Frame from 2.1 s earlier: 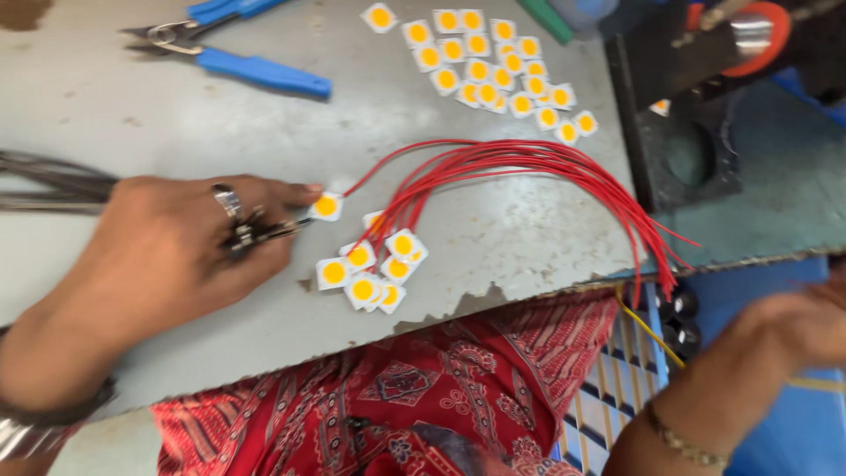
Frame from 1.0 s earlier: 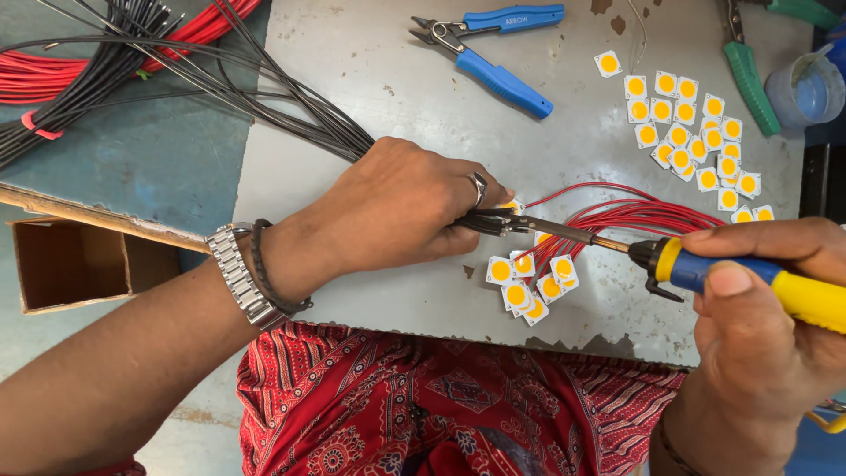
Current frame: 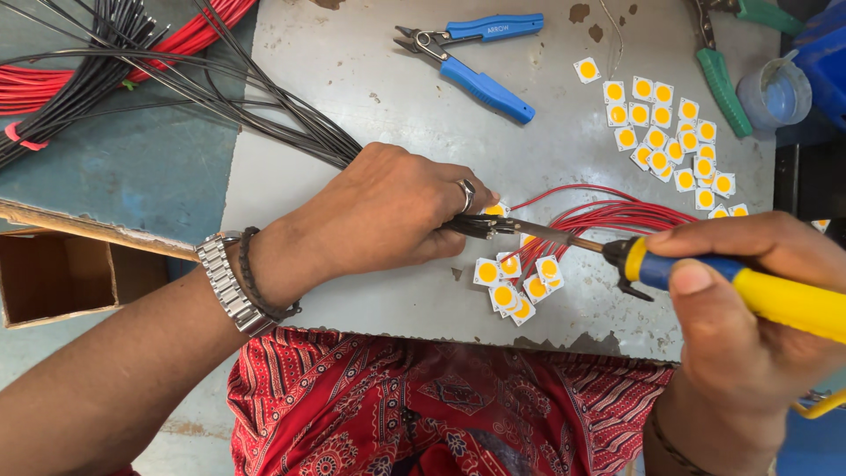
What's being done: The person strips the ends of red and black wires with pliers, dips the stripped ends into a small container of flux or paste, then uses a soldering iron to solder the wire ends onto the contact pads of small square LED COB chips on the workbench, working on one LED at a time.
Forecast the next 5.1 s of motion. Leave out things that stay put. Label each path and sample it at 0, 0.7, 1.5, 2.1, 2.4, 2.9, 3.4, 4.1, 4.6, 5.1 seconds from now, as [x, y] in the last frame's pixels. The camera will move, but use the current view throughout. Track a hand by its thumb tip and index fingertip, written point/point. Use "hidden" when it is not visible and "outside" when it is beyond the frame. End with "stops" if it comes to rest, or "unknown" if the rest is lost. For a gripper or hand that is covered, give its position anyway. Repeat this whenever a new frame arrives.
yellow and blue soldering iron: [681, 270] [722, 286] [541, 203] [576, 185] [568, 196] [594, 221] [770, 340] [657, 338] [663, 332] [657, 316]
bunch of loose black wires: [328, 143] [325, 142] [256, 131] [311, 152] [318, 154] [323, 159] stops
square white and yellow LED chip: [494, 210] [493, 211] [476, 209] stops
square white and yellow LED chip: [488, 272] [488, 272] [477, 244] [490, 226] [489, 235] [485, 239] stops
square white and yellow LED chip: [509, 264] [509, 264] [507, 247] [526, 244] stops
left hand: [454, 243]/[481, 202] [452, 238]/[475, 206] [440, 122]/[394, 128] [439, 242]/[440, 217] [440, 256]/[444, 231] [430, 278]/[443, 240] [434, 272]/[440, 240] [434, 275]/[436, 244] [430, 275]/[426, 247] [428, 273]/[428, 247]
right hand: [684, 265]/[678, 254] [785, 299]/[758, 296] [478, 255]/[499, 220] [493, 240]/[541, 200] [490, 249]/[531, 210] [522, 258]/[551, 226] [815, 362]/[789, 346] [638, 325]/[650, 307] [637, 314]/[646, 288] [641, 295]/[645, 276]

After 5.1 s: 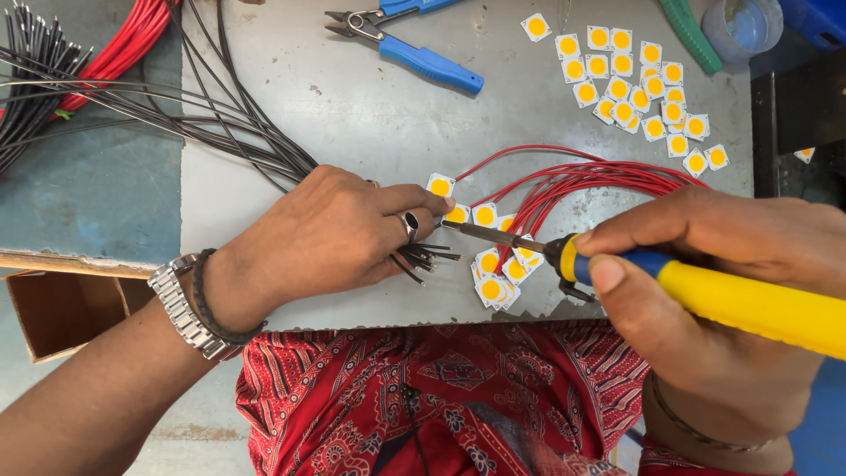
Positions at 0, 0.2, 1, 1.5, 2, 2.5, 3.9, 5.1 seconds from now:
yellow and blue soldering iron: [621, 268] [620, 268] [708, 201] [549, 178] [545, 169] [547, 170] [671, 300] [664, 300]
bunch of loose black wires: [284, 159] [286, 159] [246, 142] [255, 147] [218, 142] [288, 162] [295, 164] [296, 167]
square white and yellow LED chip: [440, 186] [440, 186] [450, 151] [455, 165] stops
square white and yellow LED chip: [456, 214] [457, 214] [440, 173] [438, 193] stops
square white and yellow LED chip: [484, 216] [484, 216] [484, 216] [489, 224] [491, 228] [479, 211] [465, 227] [464, 228]
left hand: [407, 256]/[403, 230] [410, 257]/[409, 228] [408, 189]/[401, 168] [416, 180]/[405, 164] [392, 135]/[385, 117] [425, 244]/[432, 227] [424, 253]/[427, 234] [427, 256]/[413, 245]
right hand: [602, 250]/[607, 230] [597, 252]/[607, 230] [725, 267]/[717, 198] [493, 229]/[521, 179] [496, 242]/[525, 173] [481, 228]/[520, 166] [683, 306]/[677, 288] [624, 296]/[637, 275]

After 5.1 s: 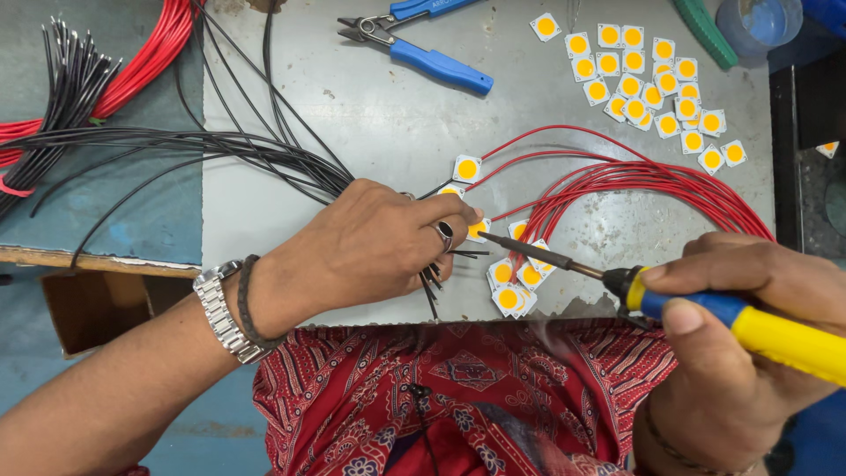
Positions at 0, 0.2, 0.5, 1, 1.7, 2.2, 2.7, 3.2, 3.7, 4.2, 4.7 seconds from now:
yellow and blue soldering iron: [681, 301] [659, 305] [653, 306] [687, 308] [564, 261] [549, 212] [542, 227] [503, 257] [512, 241] [526, 255] [763, 294]
bunch of loose black wires: [313, 171] [312, 171] [312, 171] [313, 171] [263, 154] [253, 158] [259, 189] [263, 205] [272, 220] [276, 221] [287, 240]
square white and yellow LED chip: [477, 229] [478, 228] [477, 229] [477, 229] [452, 234] stops
square white and yellow LED chip: hidden hidden hidden hidden hidden [479, 226] [472, 255] [454, 266] [450, 269] [453, 276] [455, 276]
left hand: [441, 256]/[426, 245] [442, 258]/[427, 247] [444, 262]/[433, 247] [443, 257]/[435, 242] [427, 161]/[408, 156] [430, 170]/[422, 162] [429, 241]/[421, 232] [417, 296]/[412, 279] [420, 307]/[417, 291] [418, 309]/[407, 294] [426, 317]/[420, 298]
right hand: [639, 297]/[653, 275] [633, 303]/[641, 280] [618, 301]/[640, 278] [684, 319]/[687, 281] [524, 323]/[543, 268] [488, 239]/[530, 213] [482, 274]/[520, 239] [460, 280]/[480, 260] [465, 280]/[494, 246] [483, 284]/[508, 261] [719, 315]/[773, 300]

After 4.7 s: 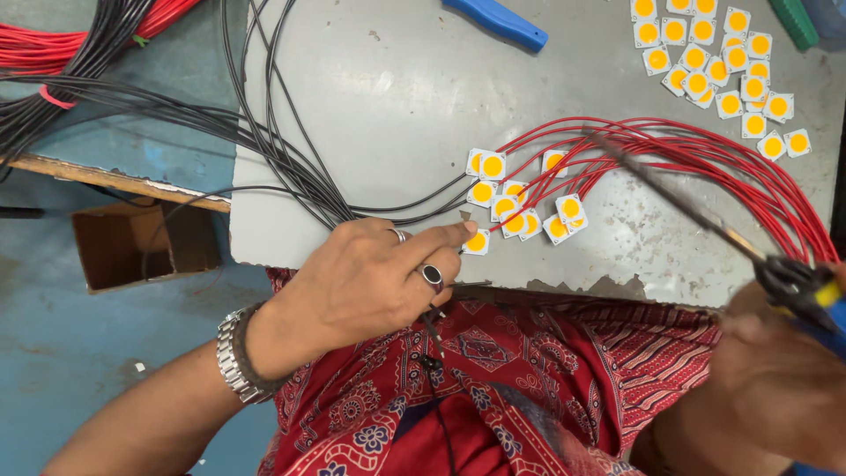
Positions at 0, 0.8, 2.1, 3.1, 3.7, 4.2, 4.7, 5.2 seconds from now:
yellow and blue soldering iron: [806, 291] [681, 313] [660, 327] outside [824, 45] outside outside outside
left hand: [442, 281]/[438, 259] [435, 279]/[430, 270] [434, 277]/[445, 255] [427, 292]/[417, 278] [427, 293]/[424, 281] [433, 293]/[425, 282] [435, 293]/[427, 281] [443, 299]/[434, 276]
right hand: [754, 309]/[817, 299] [663, 326]/[670, 291] [628, 325]/[636, 284] outside [838, 23]/[823, 31] outside [776, 7]/outside outside

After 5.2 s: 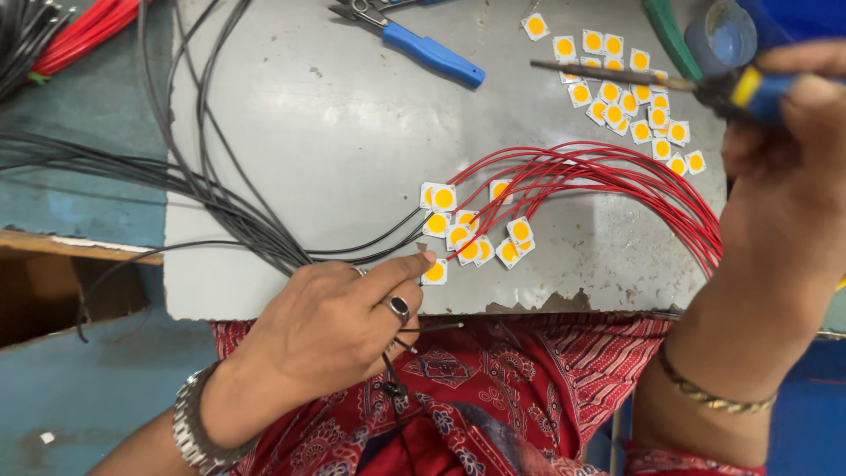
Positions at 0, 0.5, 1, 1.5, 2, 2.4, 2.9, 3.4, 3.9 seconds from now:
yellow and blue soldering iron: [767, 97] [708, 293] [631, 313] [651, 311] [693, 253] [518, 208] [527, 231] [518, 250] [499, 260]
bunch of loose black wires: [258, 231] [256, 224] [261, 226] [262, 227] [220, 209] [204, 209] [235, 220] stops
square white and yellow LED chip: [434, 271] [435, 268] [437, 266] [436, 267] [427, 225] stops
square white and yellow LED chip: hidden hidden hidden hidden [464, 251] [464, 251] [455, 247] [457, 260] [451, 274]
left hand: [408, 328]/[398, 307] [407, 322]/[402, 294] [410, 323]/[411, 291] [408, 319]/[411, 289] [384, 258]/[372, 245] [369, 215]/[365, 206] [410, 294]/[415, 277] [404, 286]/[405, 278] [404, 292]/[403, 281]
right hand: [797, 109]/[767, 109] [734, 296]/[701, 275] [619, 334]/[613, 296] [645, 326]/[670, 302] [723, 298]/[698, 236] [456, 264]/[491, 219] [462, 262]/[496, 237] [462, 267]/[494, 253] [452, 282]/[468, 267]

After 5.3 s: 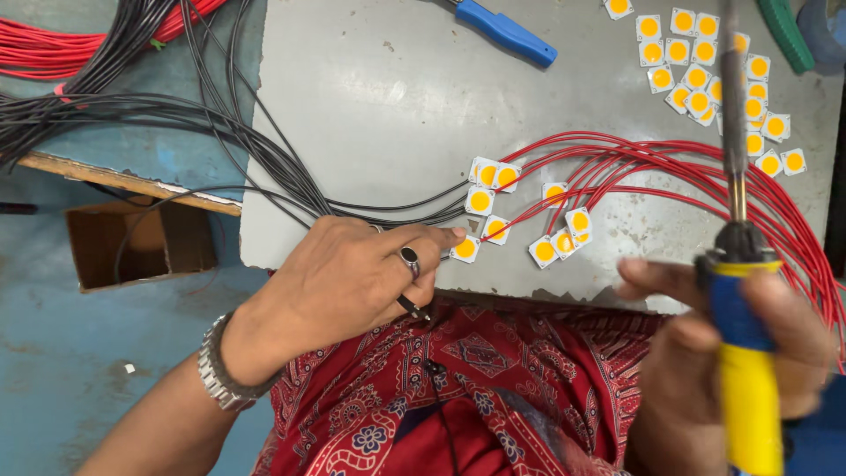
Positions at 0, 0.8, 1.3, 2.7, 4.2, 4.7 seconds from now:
yellow and blue soldering iron: [744, 304] [662, 322] [632, 354] [640, 340] [597, 224] [560, 226]
bunch of loose black wires: [288, 178] [287, 175] [290, 177] [288, 171] [257, 150] [302, 189]
square white and yellow LED chip: [464, 247] [466, 244] [465, 245] [468, 244] [479, 195] [479, 195]
left hand: [422, 280]/[431, 256] [429, 284]/[451, 239] [425, 282]/[440, 252] [430, 278]/[432, 260] [416, 187]/[416, 178] [455, 285]/[482, 248]
right hand: [755, 305]/[765, 271] [642, 316]/[653, 298] [601, 349]/[604, 314] [605, 341]/[607, 292] [535, 245]/[567, 213] [503, 255]/[539, 217]

